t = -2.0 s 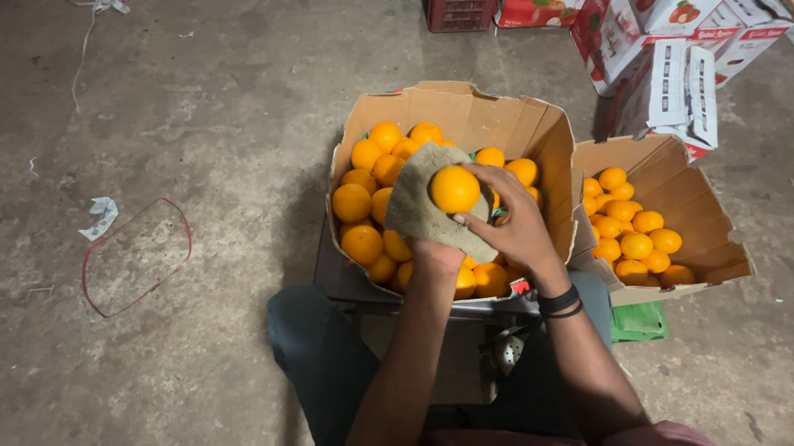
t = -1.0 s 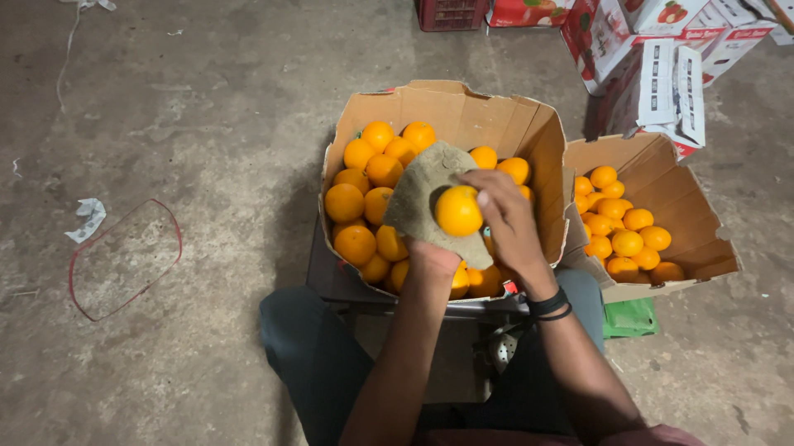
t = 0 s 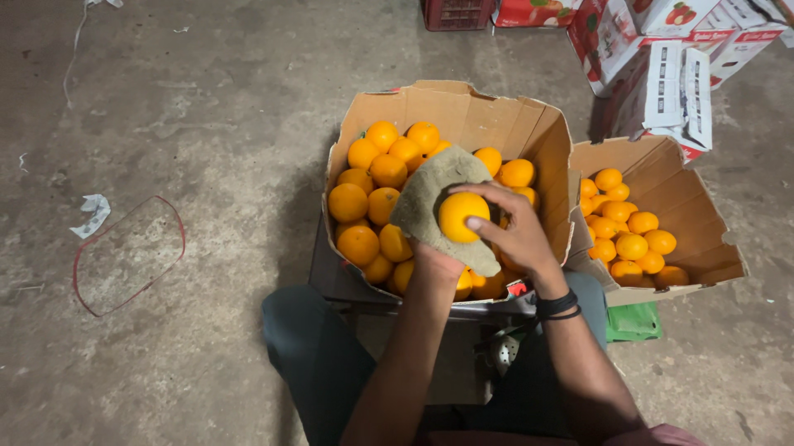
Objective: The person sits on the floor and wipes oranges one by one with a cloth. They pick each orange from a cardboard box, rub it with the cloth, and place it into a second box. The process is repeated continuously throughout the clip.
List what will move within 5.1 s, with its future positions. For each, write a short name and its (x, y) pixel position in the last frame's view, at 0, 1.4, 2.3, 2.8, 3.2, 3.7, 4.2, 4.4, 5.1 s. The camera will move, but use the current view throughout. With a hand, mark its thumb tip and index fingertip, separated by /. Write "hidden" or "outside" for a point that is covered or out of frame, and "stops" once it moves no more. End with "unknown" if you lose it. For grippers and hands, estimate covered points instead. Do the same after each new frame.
orange: (464, 217) (460, 206) (467, 191) (463, 197) (460, 195) (458, 199) (465, 211) (461, 200) (462, 215)
right hand: (465, 221)/(456, 191) (459, 230)/(462, 180) (460, 213)/(476, 170) (460, 222)/(472, 174) (461, 223)/(474, 173) (469, 209)/(476, 172) (466, 222)/(475, 175) (456, 226)/(467, 179) (463, 229)/(464, 180)

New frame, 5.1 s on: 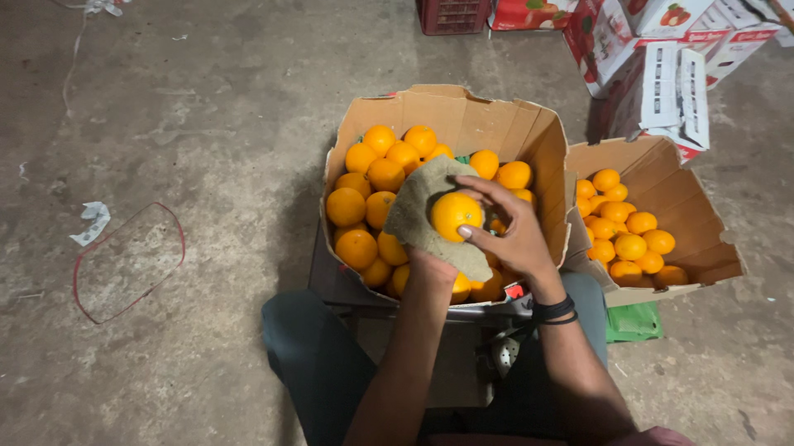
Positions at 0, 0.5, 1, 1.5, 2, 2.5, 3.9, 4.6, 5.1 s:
orange: (457, 217) (454, 208) (453, 209) (447, 205) (467, 180) (472, 179) (442, 209) (456, 205) (452, 201)
left hand: (411, 191)/(449, 173) (411, 191)/(440, 173) (404, 195)/(433, 175) (395, 196)/(436, 173) (404, 192)/(437, 166) stops
right hand: (457, 230)/(458, 181) (454, 229)/(456, 182) (454, 228)/(456, 179) (465, 213)/(471, 173) (458, 208)/(476, 165) (463, 205)/(484, 163) (450, 236)/(456, 180) (454, 219)/(468, 183) (450, 230)/(462, 177)

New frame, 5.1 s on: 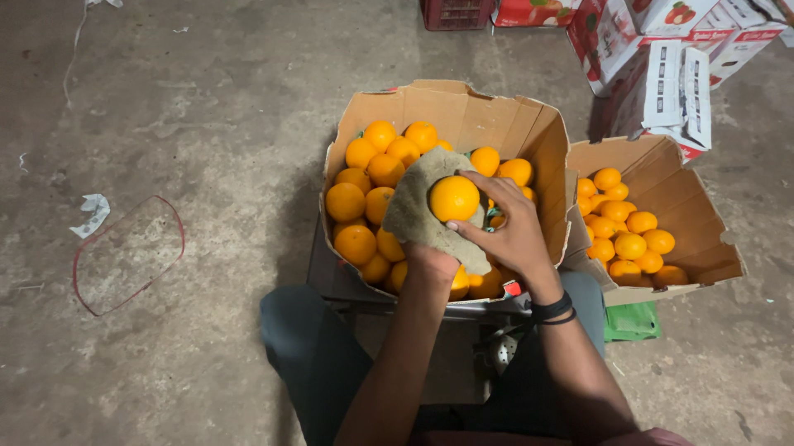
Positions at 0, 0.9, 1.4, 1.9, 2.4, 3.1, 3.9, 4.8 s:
orange: (454, 199) (459, 195) (458, 200) (461, 189) (460, 186) (453, 210) (482, 182) (634, 209)
left hand: (410, 188)/(442, 167) (415, 188)/(447, 167) (412, 190)/(446, 166) (414, 185)/(445, 163) (413, 186)/(446, 165) (410, 194)/(441, 170) (409, 196)/(442, 173) (400, 200)/(429, 180)
right hand: (452, 228)/(465, 176) (456, 225)/(476, 170) (457, 227)/(470, 169) (460, 216)/(477, 164) (456, 216)/(476, 169) (451, 232)/(458, 181) (473, 206)/(497, 164) (504, 171)/(498, 144)

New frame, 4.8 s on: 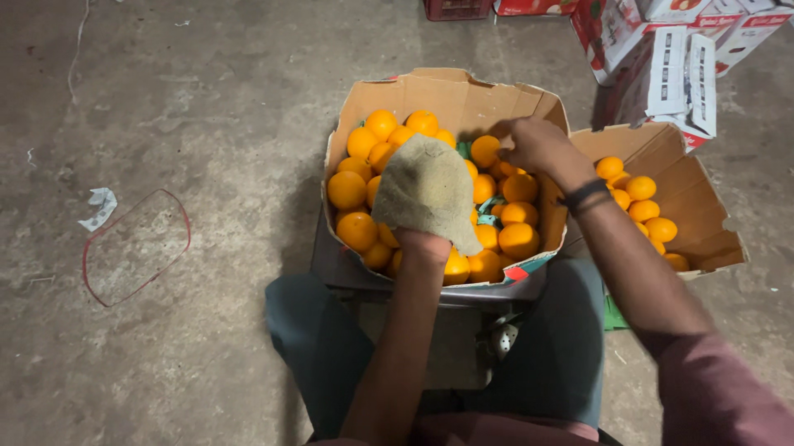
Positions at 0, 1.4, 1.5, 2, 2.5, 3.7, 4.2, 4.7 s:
grey-green cloth: (427, 192) (421, 207) (424, 204) (425, 206) (419, 209) (417, 207) stops
orange: (511, 164) (438, 180) (448, 168) (451, 170) (447, 186) (450, 195) (440, 200) (444, 204)
right hand: (498, 153)/(493, 126) (446, 204)/(445, 157) (447, 200)/(452, 153) (448, 200)/(456, 154) (450, 212)/(453, 160) (453, 211)/(452, 171) (447, 224)/(443, 177) (452, 223)/(448, 176)

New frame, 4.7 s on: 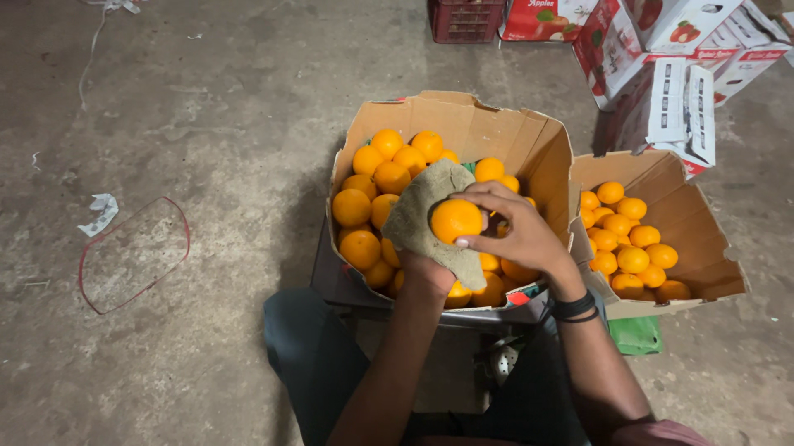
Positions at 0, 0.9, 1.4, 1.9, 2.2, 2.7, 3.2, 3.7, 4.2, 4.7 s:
grey-green cloth: (424, 222) (433, 224) (426, 220) (424, 218) (424, 222) (433, 226) (435, 225) (442, 223) stops
orange: (455, 222) (465, 203) (458, 220) (452, 228) (451, 230) (462, 190) (463, 211) (483, 229) (486, 191) (475, 193)
right hand: (462, 241)/(459, 195) (467, 222)/(472, 181) (467, 241)/(461, 201) (468, 235)/(459, 199) (465, 243)/(454, 204) (462, 217)/(470, 172) (465, 215)/(470, 187) (470, 238)/(478, 200) (472, 212)/(487, 162) (472, 224)/(478, 177)

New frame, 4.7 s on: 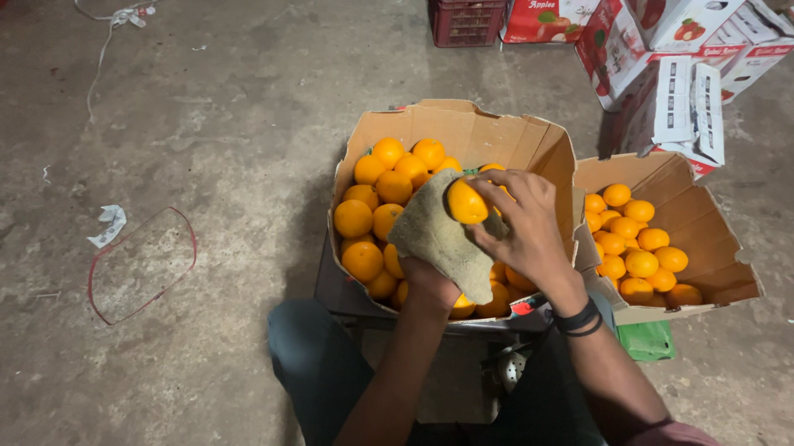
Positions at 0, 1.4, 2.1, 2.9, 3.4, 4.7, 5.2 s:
grey-green cloth: (439, 233) (421, 228) (426, 232) (428, 238) (430, 229) (427, 240) (429, 237)
orange: (468, 201) (449, 236) (458, 223) (450, 218) (454, 189) (452, 226) (450, 205)
right hand: (466, 233)/(470, 185) (459, 256)/(452, 208) (456, 249)/(454, 200) (454, 244)/(457, 197) (455, 225)/(455, 179) (452, 252)/(448, 196) (453, 237)/(453, 185)

